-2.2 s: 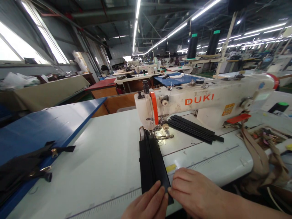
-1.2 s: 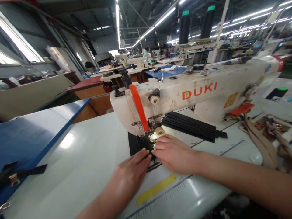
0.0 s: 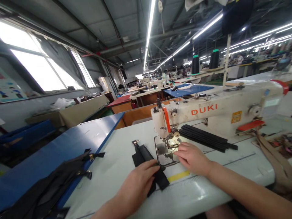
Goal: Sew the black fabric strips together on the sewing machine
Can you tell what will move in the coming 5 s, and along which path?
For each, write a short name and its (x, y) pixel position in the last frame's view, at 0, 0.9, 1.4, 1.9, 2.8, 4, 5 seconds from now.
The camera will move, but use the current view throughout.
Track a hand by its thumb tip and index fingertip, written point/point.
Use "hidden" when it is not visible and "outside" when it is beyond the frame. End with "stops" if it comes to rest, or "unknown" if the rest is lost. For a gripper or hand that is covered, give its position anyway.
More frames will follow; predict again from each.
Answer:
black fabric zipper panel: (148, 167) (141, 169) (150, 168) (151, 168) (155, 168) (157, 168) (154, 169)
black fabric strip: hidden hidden hidden hidden hidden (256, 142) (150, 192)
left hand: (150, 179)/(161, 169) (141, 142)/(142, 142) (145, 142)/(145, 140) (149, 150)/(147, 143) (154, 156)/(157, 150) (148, 149)/(149, 143) (148, 184)/(156, 172)
right hand: (178, 154)/(176, 160) (180, 161)/(176, 164) (158, 189)/(152, 178) (159, 186)/(153, 179) (163, 174)/(160, 171) (249, 145)/(241, 138) (167, 169)/(162, 164)

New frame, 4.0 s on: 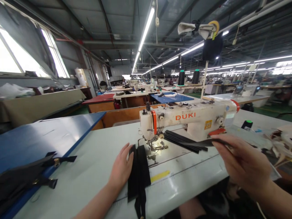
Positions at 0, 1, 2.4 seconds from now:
black fabric zipper panel: (139, 172) (137, 171) (142, 177)
black fabric strip: (219, 142) (132, 194) (147, 187)
left hand: (132, 152)/(133, 146) (131, 186)/(139, 174) (136, 178)/(148, 167)
right hand: (215, 144)/(210, 139) (150, 171)/(146, 166) (149, 202)/(146, 190)

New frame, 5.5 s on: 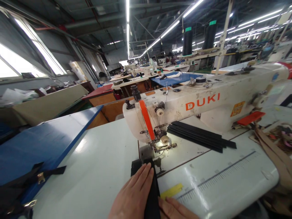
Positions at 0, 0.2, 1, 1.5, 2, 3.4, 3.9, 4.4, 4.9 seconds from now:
black fabric zipper panel: (142, 186) (145, 189) (146, 215) (145, 213) (144, 216) (144, 190) (144, 189) (145, 196) (146, 198)
black fabric strip: (152, 193) (153, 197) (157, 218) (156, 216) outside (150, 199) (150, 198) (151, 206) (155, 205)
left hand: (141, 193)/(156, 169) (138, 193)/(154, 172) (143, 198)/(154, 171) (141, 195)/(155, 171) (139, 195)/(154, 172) (137, 189)/(153, 172) (136, 189)/(153, 172) (139, 192)/(154, 172) (140, 189)/(155, 168)

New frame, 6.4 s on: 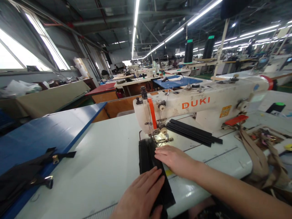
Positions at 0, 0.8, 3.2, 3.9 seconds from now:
left hand: (155, 198)/(166, 176) outside/(169, 205) (162, 218)/(171, 206) (166, 213)/(171, 207)
right hand: (160, 161)/(155, 159) (176, 187)/(168, 187) (177, 194)/(166, 189) (176, 197)/(163, 194)

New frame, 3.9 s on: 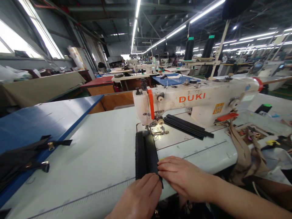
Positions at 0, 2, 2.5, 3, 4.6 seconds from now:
black fabric zipper panel: (146, 158) (148, 157) (146, 159) (145, 148) (129, 157)
black fabric strip: (153, 158) (154, 157) (153, 158) (151, 148) (135, 153)
right hand: (167, 181)/(156, 179) (170, 182)/(160, 183) (166, 182)/(162, 184) (161, 168)/(160, 170) (144, 167)/(137, 166)

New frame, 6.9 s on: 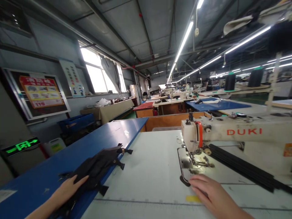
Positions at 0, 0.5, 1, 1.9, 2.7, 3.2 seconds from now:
black fabric zipper panel: hidden hidden (149, 159) (175, 169) (185, 172) (187, 172)
right hand: (193, 186)/(186, 185) (194, 184)/(186, 184) (194, 183)/(187, 181) (191, 187)/(186, 185) (232, 170)/(224, 166) (248, 165)/(250, 161)

